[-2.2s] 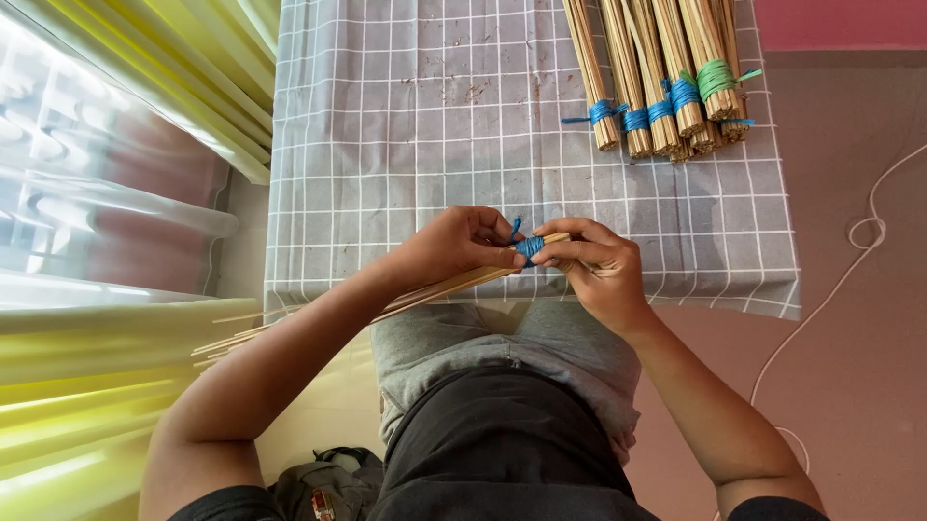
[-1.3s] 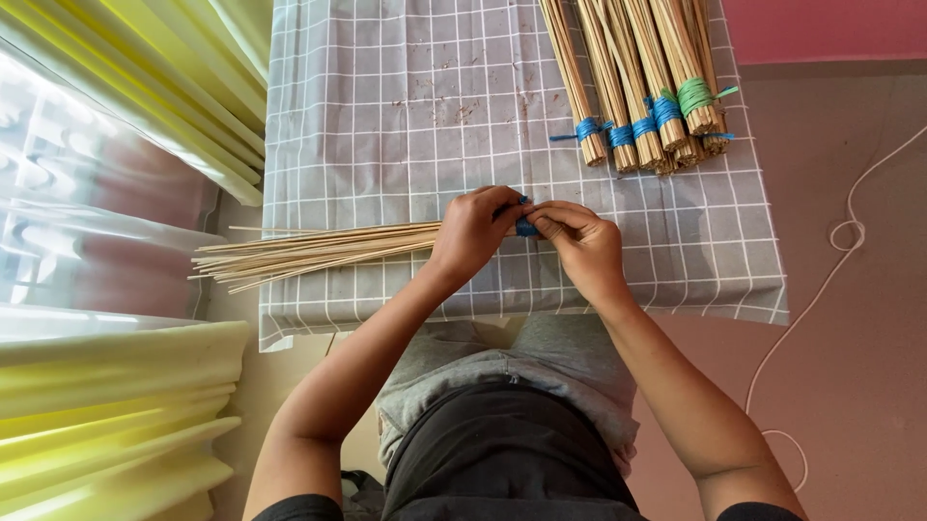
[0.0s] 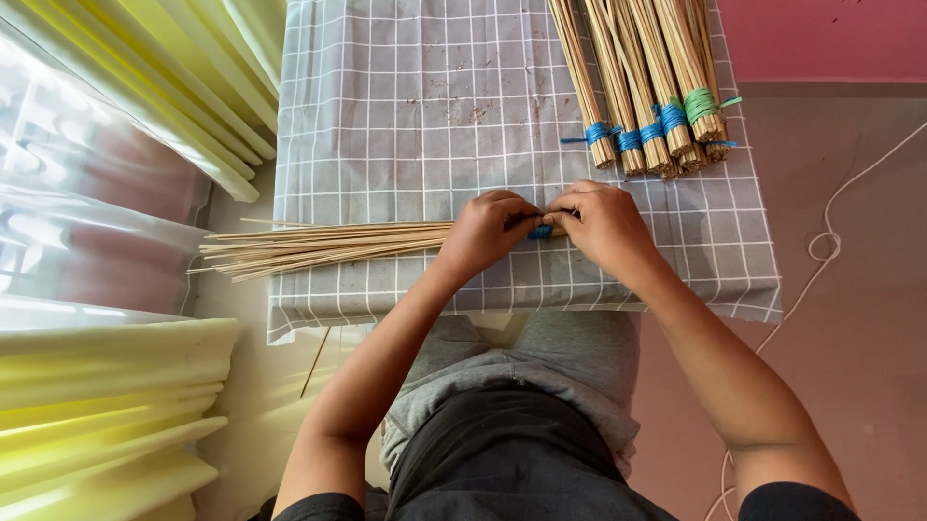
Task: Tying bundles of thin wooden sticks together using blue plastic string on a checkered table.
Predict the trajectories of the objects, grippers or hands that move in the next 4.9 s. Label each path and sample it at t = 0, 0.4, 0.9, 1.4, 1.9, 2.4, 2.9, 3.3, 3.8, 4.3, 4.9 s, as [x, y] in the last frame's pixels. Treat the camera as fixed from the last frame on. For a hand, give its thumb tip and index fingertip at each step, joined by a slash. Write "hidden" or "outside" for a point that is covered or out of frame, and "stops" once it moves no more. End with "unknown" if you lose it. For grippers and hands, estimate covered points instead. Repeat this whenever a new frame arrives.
bundle of thin wooden sticks tied with blue string: [384, 240] [389, 241] [385, 236] [384, 236] [382, 236] [390, 213] [448, 145] [525, 150] [557, 145] [593, 127] [551, 153]
left hand: [534, 221]/[536, 213] [534, 223]/[540, 215] [539, 236]/[541, 213] [542, 239]/[541, 218] [541, 239]/[550, 214] [559, 241]/[564, 214] [572, 313]/[581, 297] [544, 317]/[558, 325] [526, 329]/[540, 341] [532, 324]/[540, 325] [422, 295]/[425, 286]
right hand: [552, 216]/[548, 213] [553, 209]/[550, 208] [551, 206]/[546, 205] [546, 209]/[542, 207] [543, 206]/[540, 206] [558, 201]/[548, 207] [539, 211]/[484, 251] [542, 254]/[518, 288] [541, 263]/[527, 296] [575, 244]/[543, 281] [594, 251]/[603, 287]

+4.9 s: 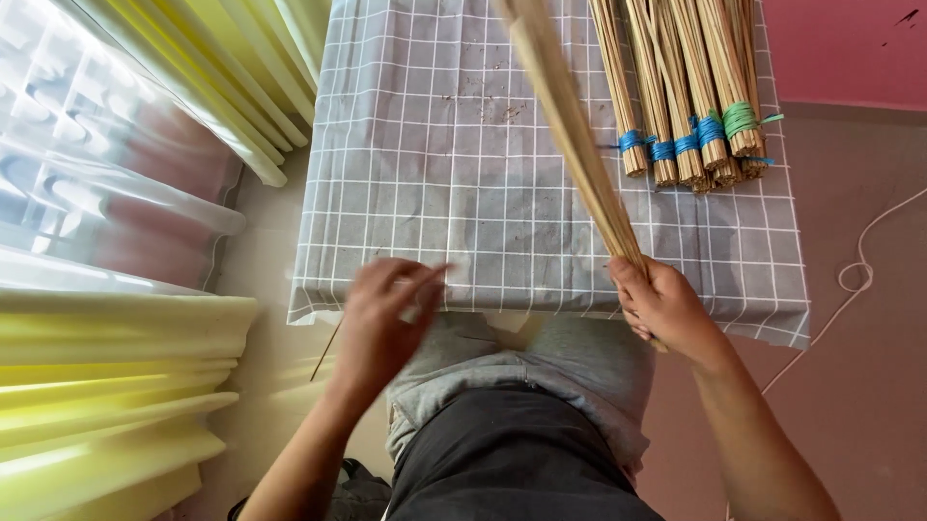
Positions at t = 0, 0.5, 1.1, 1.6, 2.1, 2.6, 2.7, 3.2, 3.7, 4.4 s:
bundle of thin wooden sticks tied with blue string: [582, 156] [506, 304] [521, 280] [496, 293] [495, 262] [505, 224] [511, 261] [594, 197] [591, 185] [607, 311]
left hand: [443, 286]/[447, 278] [289, 284]/[292, 277] [288, 289]/[292, 283] [288, 291]/[292, 286] [290, 291]/[292, 287] [289, 290]/[292, 287] [288, 291]/[293, 288] [288, 292]/[292, 290] [288, 293]/[292, 290] [468, 339]/[456, 314]
right hand: [618, 257]/[624, 293] [613, 349]/[628, 339] [613, 335]/[638, 331] [589, 356]/[623, 352] [589, 350]/[606, 346] [592, 322]/[623, 331] [609, 339]/[632, 346] [681, 255]/[708, 265] [675, 239]/[699, 255] [714, 353]/[729, 359]

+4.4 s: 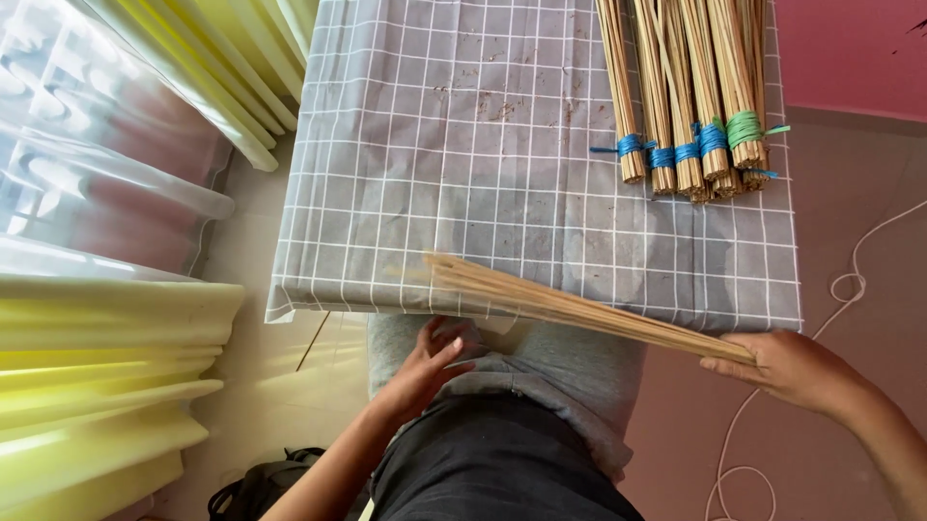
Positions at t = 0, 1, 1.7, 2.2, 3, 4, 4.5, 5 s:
bundle of thin wooden sticks tied with blue string: [601, 317] [609, 289] [649, 221] [672, 322] [672, 298] [803, 276] [798, 273] [798, 270]
left hand: [457, 343]/[446, 314] [449, 325]/[438, 345] [448, 327]/[438, 343] [478, 328]/[482, 341] [511, 332]/[512, 353] [639, 312]/[676, 246] [590, 211]/[595, 149] [662, 243]/[673, 200]
right hand: [708, 367]/[722, 373] [716, 339]/[734, 357] [747, 292]/[746, 300] [795, 397]/[813, 418] [771, 398]/[786, 425] [744, 386]/[713, 423] [742, 386]/[709, 422] [740, 392]/[705, 425]

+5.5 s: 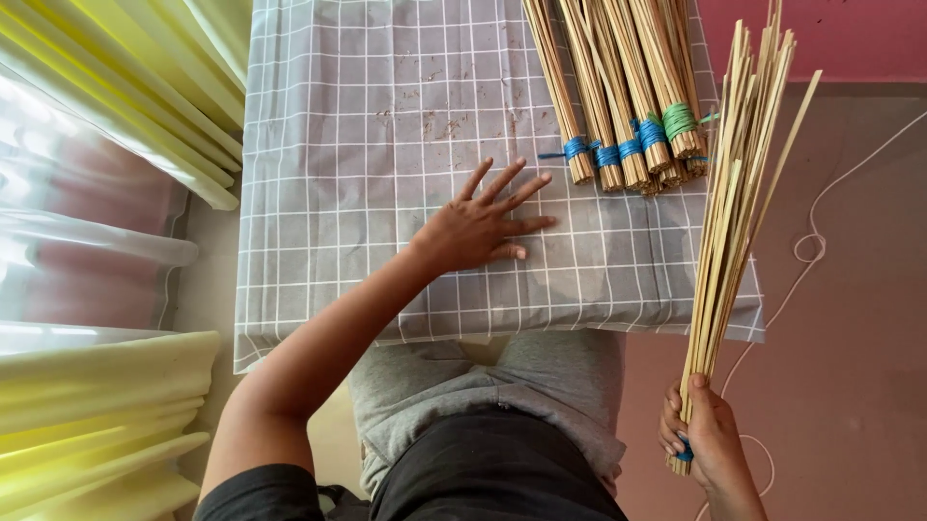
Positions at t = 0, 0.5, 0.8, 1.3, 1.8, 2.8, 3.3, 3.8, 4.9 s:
bundle of thin wooden sticks tied with blue string: [723, 253] [714, 253] [710, 254] [706, 255] [709, 262] [674, 253] [482, 191] [400, 257] [571, 50]
left hand: [530, 261]/[561, 219] [498, 199]/[515, 147] [515, 239]/[545, 192] [531, 190]/[538, 134] [554, 222]/[561, 160] [517, 261]/[545, 213] [376, 151]/[380, 175] [314, 205]/[292, 175] [304, 195]/[296, 177]
right hand: [694, 371]/[674, 410] [689, 374]/[669, 412] [687, 371]/[668, 409] [685, 375]/[667, 415] [688, 377]/[668, 415] [666, 367]/[653, 408] [505, 281]/[495, 325] [420, 313]/[418, 354] [584, 84]/[629, 127]

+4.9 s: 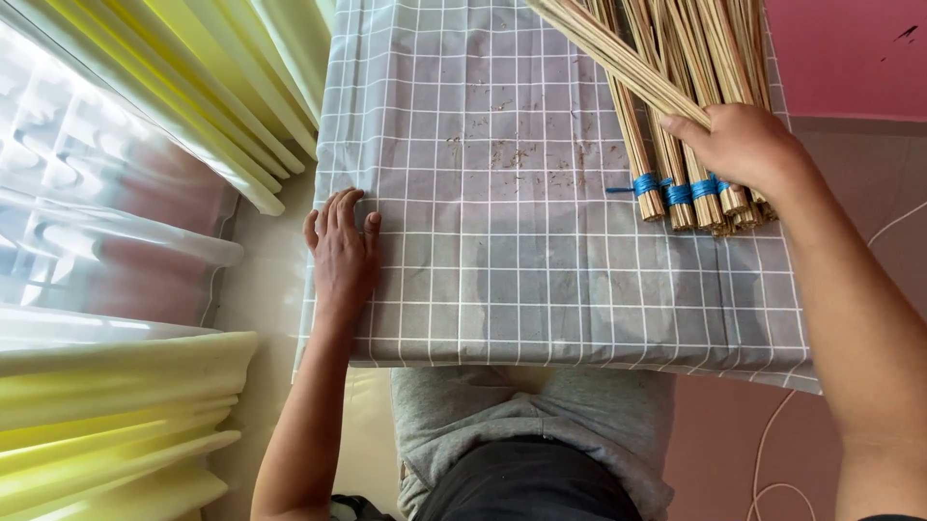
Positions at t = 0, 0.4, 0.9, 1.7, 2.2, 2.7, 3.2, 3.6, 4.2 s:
bundle of thin wooden sticks tied with blue string: [647, 87] [661, 131] [614, 145] [535, 236] [571, 273] [529, 181] [634, 131] [614, 87] [638, 75]
left hand: [371, 214]/[363, 195] [360, 212]/[358, 195] [687, 386]/[727, 372] [532, 445]/[528, 448] [388, 374]/[377, 367] [429, 369]/[415, 366] [429, 367]/[413, 357] [427, 368]/[412, 359] [427, 366]/[406, 352]
right hand: [659, 121]/[702, 164] [716, 186]/[763, 226] [664, 200]/[688, 237] [601, 314]/[620, 338] [640, 367]/[644, 392] [580, 266]/[608, 295] [664, 188]/[708, 235] [645, 119]/[718, 150] [674, 105]/[758, 137]

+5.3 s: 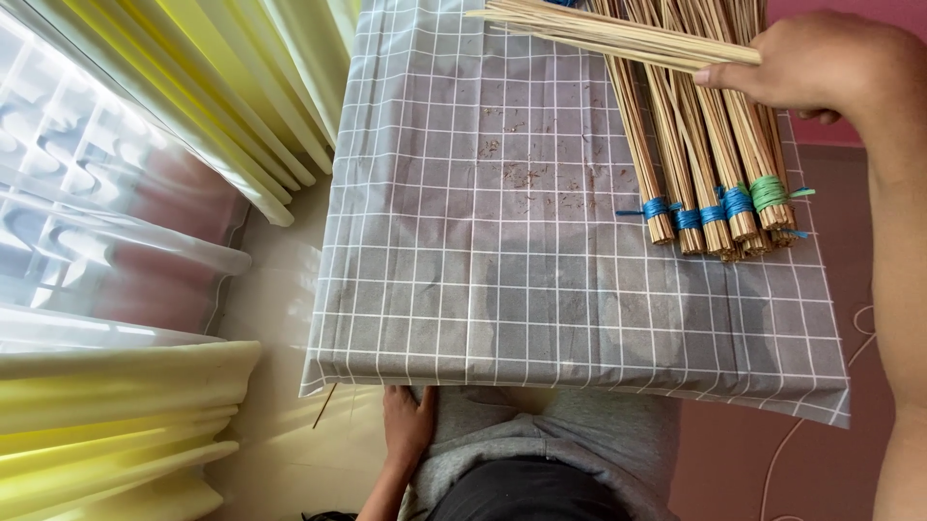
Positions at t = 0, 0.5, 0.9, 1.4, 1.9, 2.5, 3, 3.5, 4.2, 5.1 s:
bundle of thin wooden sticks tied with blue string: [659, 46] [672, 51] [735, 129] [791, 191] [750, 204] [733, 214] [728, 228] [713, 230] [702, 235] [722, 259]
left hand: [431, 381]/[411, 370] [431, 384]/[411, 374] [471, 450]/[478, 445] [444, 48]/[461, 27] [466, 47]/[484, 55] [476, 45]/[487, 36] [490, 36]/[496, 37] [441, 50]/[463, 24] [456, 56]/[470, 63] [582, 101]/[600, 76]
right hand: [705, 78]/[790, 105] [711, 81]/[790, 110] [848, 204]/[865, 207] [805, 332]/[761, 375] [773, 341]/[732, 382] [759, 345]/[722, 387] [754, 346]/[717, 389] [742, 347]/[708, 389] [731, 349]/[702, 391] [742, 369]/[709, 406]

